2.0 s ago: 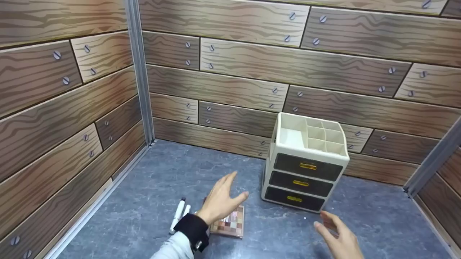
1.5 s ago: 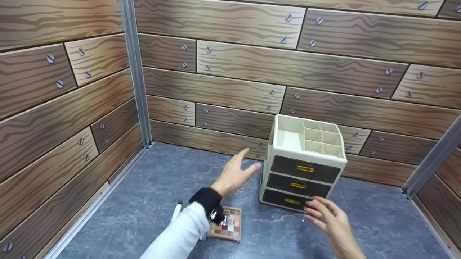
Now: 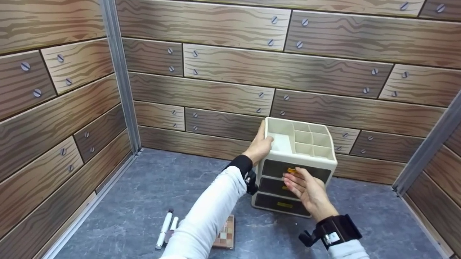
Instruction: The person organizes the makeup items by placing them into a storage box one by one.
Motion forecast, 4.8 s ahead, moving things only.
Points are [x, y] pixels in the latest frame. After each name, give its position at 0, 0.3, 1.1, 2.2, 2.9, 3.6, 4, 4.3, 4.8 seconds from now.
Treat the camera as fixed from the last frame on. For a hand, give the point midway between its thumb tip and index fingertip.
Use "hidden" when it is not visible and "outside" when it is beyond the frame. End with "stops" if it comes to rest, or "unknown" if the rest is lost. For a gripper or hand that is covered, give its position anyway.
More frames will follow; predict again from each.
translucent dark drawer with gold handle: [296, 171] [296, 171] [296, 177] [297, 185] [297, 190] stops
left hand: [272, 132] [272, 133] [272, 133] [273, 133] [273, 132] [247, 162] [208, 192] [189, 208] [174, 225]
right hand: [299, 172] [299, 173] [300, 180] [301, 199] [300, 205] stops

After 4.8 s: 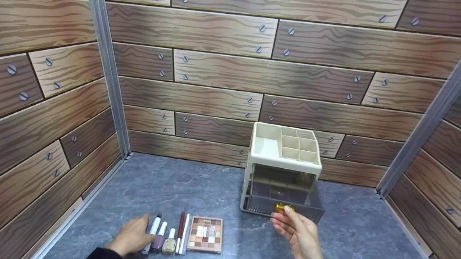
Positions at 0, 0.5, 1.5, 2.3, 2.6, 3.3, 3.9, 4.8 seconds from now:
white pen-shaped tube with dark tip: [153, 230] [154, 228] [176, 210] [213, 191] [225, 188] [255, 179] [264, 178] [275, 183]
left hand: [162, 230] [158, 237] [184, 208] [222, 188] [233, 187] [263, 180] [272, 179] [283, 185]

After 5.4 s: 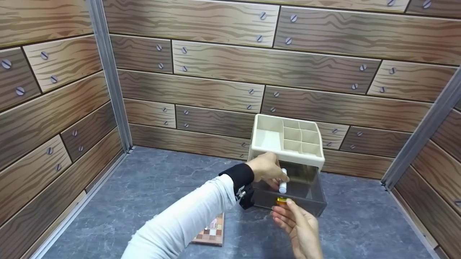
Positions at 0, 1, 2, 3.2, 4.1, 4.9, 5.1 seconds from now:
white pen-shaped tube with dark tip: [283, 181] [308, 191] stops
purple nail polish bottle with white cap: [160, 233] [160, 233] [160, 233] [160, 232] [160, 226] [171, 212] [176, 209]
left hand: [291, 183] [272, 164] [209, 183] [172, 225] [171, 220] [186, 207] [191, 204]

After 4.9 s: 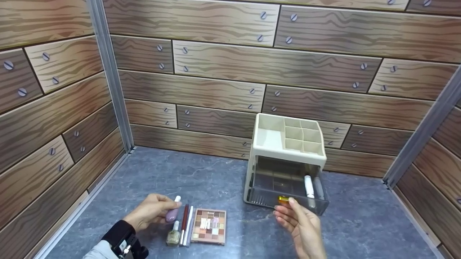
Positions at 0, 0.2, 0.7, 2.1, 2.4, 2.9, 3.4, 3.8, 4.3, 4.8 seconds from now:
purple nail polish bottle with white cap: [173, 212] [178, 208] [192, 198] [236, 175] [244, 172] [259, 170] [272, 171] [279, 180] [285, 184] [291, 186]
left hand: [188, 207] [193, 203] [207, 193] [249, 171] [256, 166] [270, 162] [281, 163] [287, 173] [290, 178] [294, 182]

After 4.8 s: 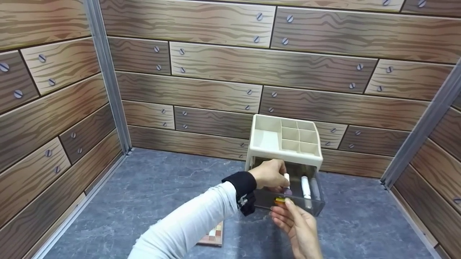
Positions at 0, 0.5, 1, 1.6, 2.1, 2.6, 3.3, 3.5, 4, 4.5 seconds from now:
pale yellow nail polish bottle with white cap: [170, 240] [170, 240] [170, 240] [170, 240] [170, 240] [170, 240] [170, 236] [170, 236] [169, 235] [175, 225]
left hand: [290, 183] [289, 181] [264, 173] [220, 181] [192, 200] [188, 223] [182, 234] [182, 233] [182, 230] [189, 219]

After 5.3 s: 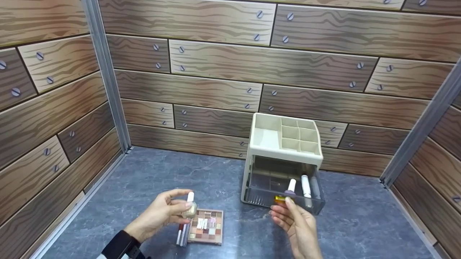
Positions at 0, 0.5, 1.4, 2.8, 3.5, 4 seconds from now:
pale yellow nail polish bottle with white cap: [189, 207] [200, 198] [234, 184] [271, 175] [278, 180] [281, 183]
left hand: [199, 199] [210, 190] [242, 178] [279, 170] [288, 177] [288, 183]

